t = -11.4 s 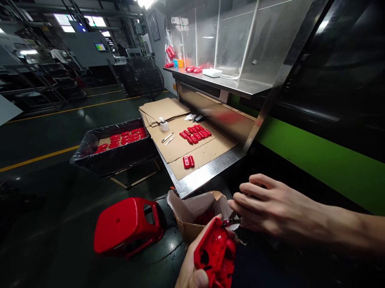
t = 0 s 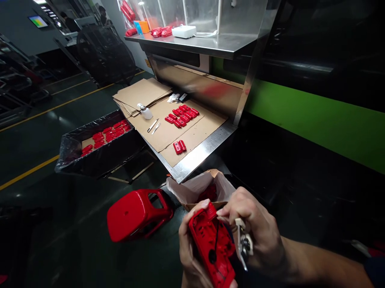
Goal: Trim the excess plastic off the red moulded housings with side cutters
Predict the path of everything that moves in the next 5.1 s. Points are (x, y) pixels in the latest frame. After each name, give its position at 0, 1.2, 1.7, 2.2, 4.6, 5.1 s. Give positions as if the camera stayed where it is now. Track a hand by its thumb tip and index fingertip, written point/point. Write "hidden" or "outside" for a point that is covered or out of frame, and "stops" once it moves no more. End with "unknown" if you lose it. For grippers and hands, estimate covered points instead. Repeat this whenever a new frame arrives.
red moulded housing: (212, 245) hidden (196, 219) (203, 188) hidden hidden
side cutters with cream handles: (243, 241) (231, 255) (224, 241) (218, 187) (233, 113) (230, 114)
right hand: (231, 224)/(231, 229) (223, 244)/(218, 243) (207, 246)/(214, 245) (212, 192)/(209, 188) (228, 118)/(225, 115) (232, 115)/(225, 113)

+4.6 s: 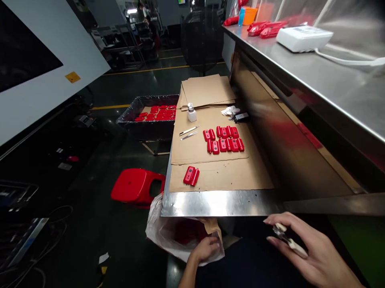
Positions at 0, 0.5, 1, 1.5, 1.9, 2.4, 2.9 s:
red moulded housing: (191, 176) (193, 174) (192, 196) (216, 264) (227, 274) (232, 273) (228, 271)
side cutters with cream handles: (288, 240) (282, 233) (274, 243) (244, 287) outside (252, 286) (280, 270)
right hand: (272, 235)/(270, 222) (284, 243)/(272, 217) (275, 254)/(262, 228) outside/(242, 258) outside/(246, 261) outside/(255, 267) (276, 273)/(275, 245)

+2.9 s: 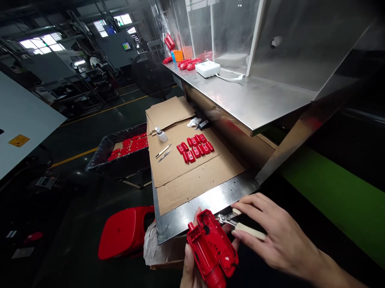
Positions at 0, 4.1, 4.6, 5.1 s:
red moulded housing: (211, 248) hidden (220, 249) hidden
side cutters with cream handles: (238, 223) (264, 235) (261, 234) (251, 250)
right hand: (237, 227)/(232, 208) (246, 241)/(251, 237) (268, 238)/(269, 239) (264, 272)/(235, 228)

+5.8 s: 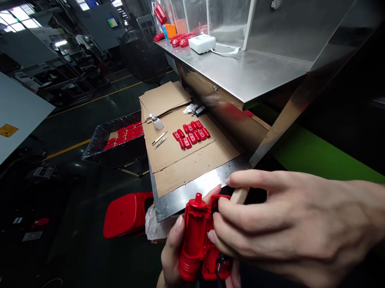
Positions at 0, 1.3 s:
side cutters with cream handles: (229, 232) (225, 242)
left hand: (186, 214)/(196, 201) (191, 208)/(207, 200)
right hand: (250, 271)/(226, 246) (237, 254)/(219, 228)

